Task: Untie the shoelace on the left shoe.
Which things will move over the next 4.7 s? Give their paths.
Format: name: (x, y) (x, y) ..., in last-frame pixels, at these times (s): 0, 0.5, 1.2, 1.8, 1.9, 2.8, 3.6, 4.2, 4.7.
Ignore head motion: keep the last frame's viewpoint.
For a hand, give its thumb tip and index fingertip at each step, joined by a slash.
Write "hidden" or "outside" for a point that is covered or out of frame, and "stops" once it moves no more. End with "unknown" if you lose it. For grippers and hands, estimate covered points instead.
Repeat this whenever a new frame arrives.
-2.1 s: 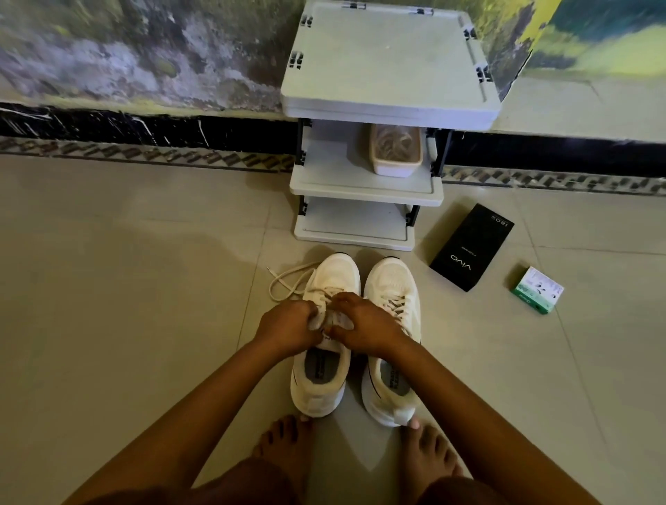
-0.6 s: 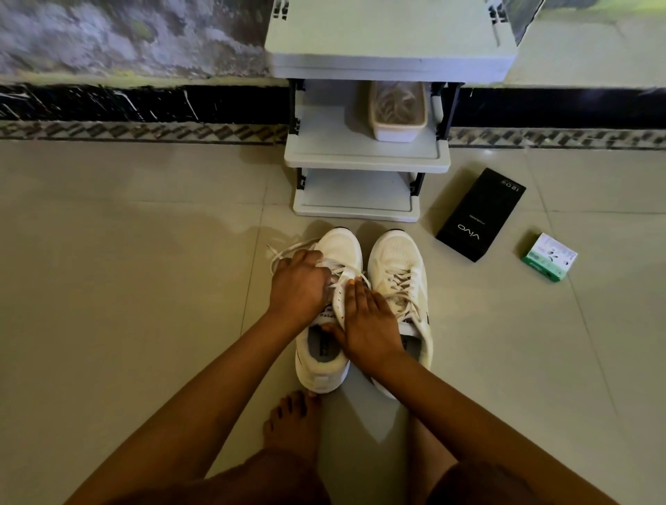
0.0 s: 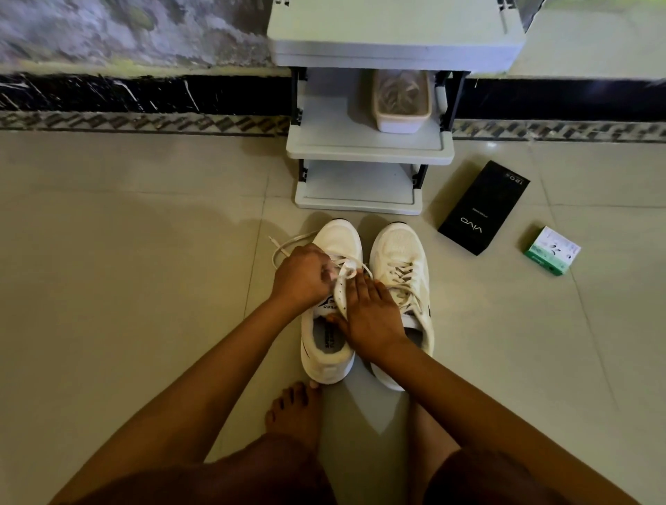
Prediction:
left hand: (331, 269)/(332, 271) (328, 277)/(330, 271) (328, 271)/(331, 271) (327, 273)/(327, 271) (327, 271)/(327, 272) (344, 257)/(346, 250) (332, 282)/(337, 264) (338, 270)/(341, 258) (339, 268)/(341, 267)

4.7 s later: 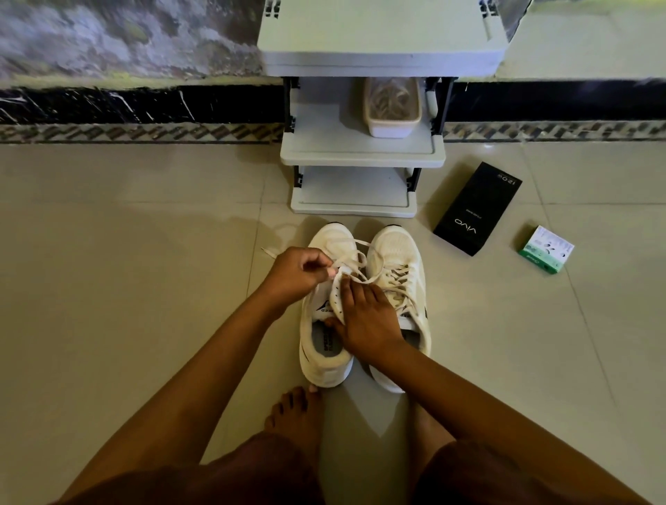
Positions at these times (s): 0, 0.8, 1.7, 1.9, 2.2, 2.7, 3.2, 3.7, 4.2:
white shoelace: (339, 266) (328, 271) (335, 260) (326, 260) (321, 262) (325, 263) (323, 268) (320, 264) (316, 264)
left hand: (335, 272)/(337, 271) (313, 280)/(311, 271) (323, 262)/(305, 222) (321, 317)/(317, 274) (328, 323)/(319, 280) (335, 324)/(322, 279) (334, 322)/(327, 283) (334, 322)/(321, 282) (334, 322)/(321, 280)
right hand: (325, 311)/(344, 270) (323, 312)/(345, 268) (321, 315)/(343, 270) (331, 296)/(339, 263) (324, 281)/(329, 261) (331, 269)/(337, 260) (323, 284)/(328, 257) (309, 257)/(312, 262) (332, 269)/(335, 268)

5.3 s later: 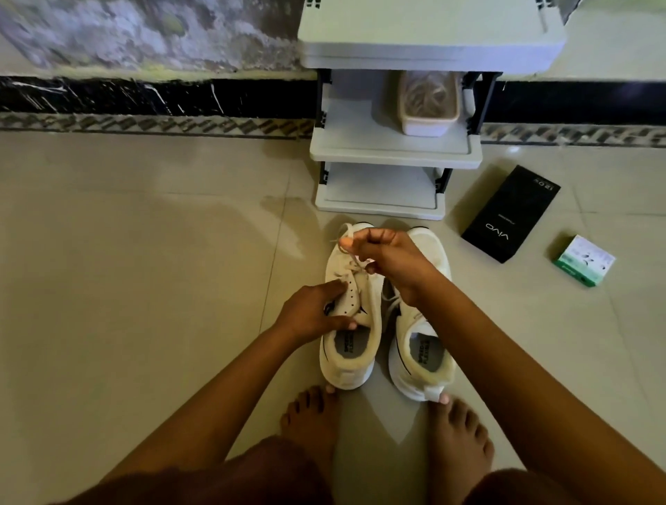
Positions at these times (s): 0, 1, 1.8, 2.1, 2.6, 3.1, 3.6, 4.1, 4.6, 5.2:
white shoelace: (353, 248) (355, 263) (337, 226) (332, 244) (330, 244) (332, 248) (329, 247) (330, 255) (335, 256) (331, 261)
right hand: (339, 245)/(342, 248) (364, 284)/(365, 267) (339, 230)/(347, 202) (352, 283)/(360, 259) (355, 266)/(360, 263) (356, 275)/(365, 264) (345, 259)/(351, 251) (343, 274)/(351, 274) (363, 270)/(361, 262) (352, 283)/(355, 264)

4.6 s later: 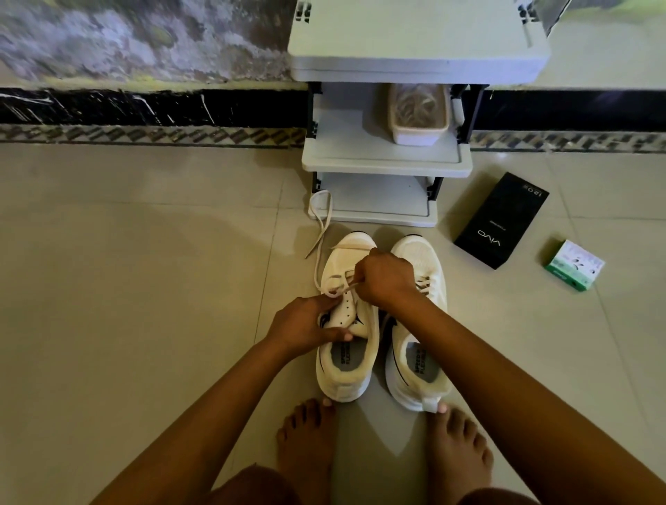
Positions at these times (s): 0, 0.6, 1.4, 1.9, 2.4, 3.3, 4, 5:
white shoelace: (329, 266) (325, 271) (322, 270) (325, 249) (320, 258) (325, 263) (322, 261) (320, 252)
left hand: (354, 334)/(341, 292) (354, 333)/(342, 290) (355, 332)/(342, 291) (354, 331)/(339, 288) (354, 331)/(338, 287) (354, 331)/(339, 286) (356, 331)/(341, 288) (322, 310)/(330, 287)
right hand: (357, 279)/(355, 271) (347, 293)/(349, 273) (355, 291)/(354, 272) (341, 255)/(339, 244) (359, 276)/(363, 271) (359, 276)/(362, 271) (361, 278)/(360, 269) (363, 304)/(366, 267)

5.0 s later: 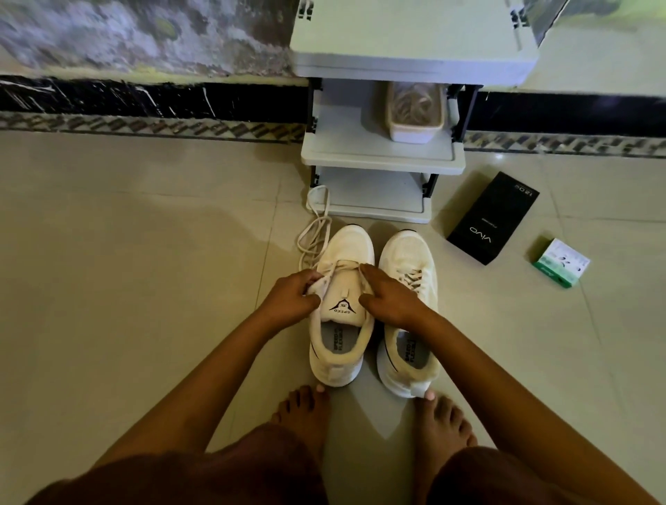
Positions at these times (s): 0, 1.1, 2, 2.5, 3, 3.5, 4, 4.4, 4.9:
white shoelace: (316, 244) (319, 233) (335, 260) (341, 264) (338, 264) (347, 265) (353, 270) (361, 267) (359, 264)
left hand: (317, 300)/(325, 277) (348, 271)/(344, 268) (355, 282)/(354, 260) (348, 270)/(345, 264) (338, 269)/(339, 258) (353, 273)/(350, 270) (338, 276)/(338, 269) (356, 271)/(357, 256) (353, 267)/(358, 261)
right hand: (357, 295)/(360, 259) (336, 310)/(361, 271) stops

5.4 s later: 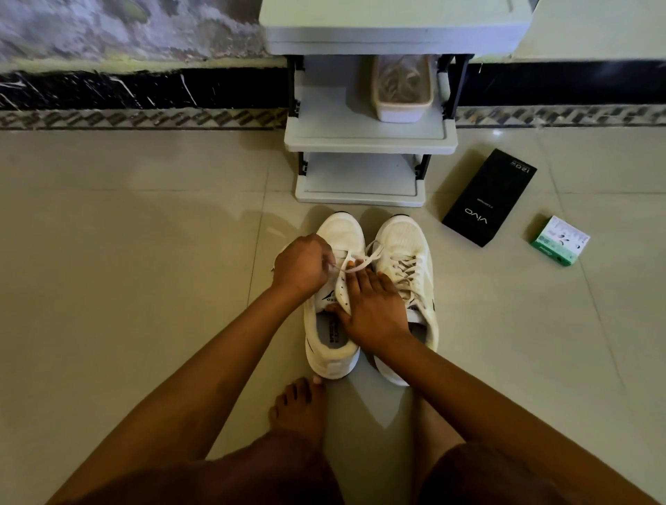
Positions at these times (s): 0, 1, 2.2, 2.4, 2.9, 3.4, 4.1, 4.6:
white shoelace: (349, 259) (349, 249) (347, 247) (346, 246) (339, 251) stops
left hand: (325, 261)/(332, 260) (330, 259)/(331, 256) (324, 260)/(329, 256) (341, 259)/(348, 257) (331, 278)/(329, 241) (336, 264)/(330, 252) (347, 257)/(350, 254) (337, 254)/(332, 258)

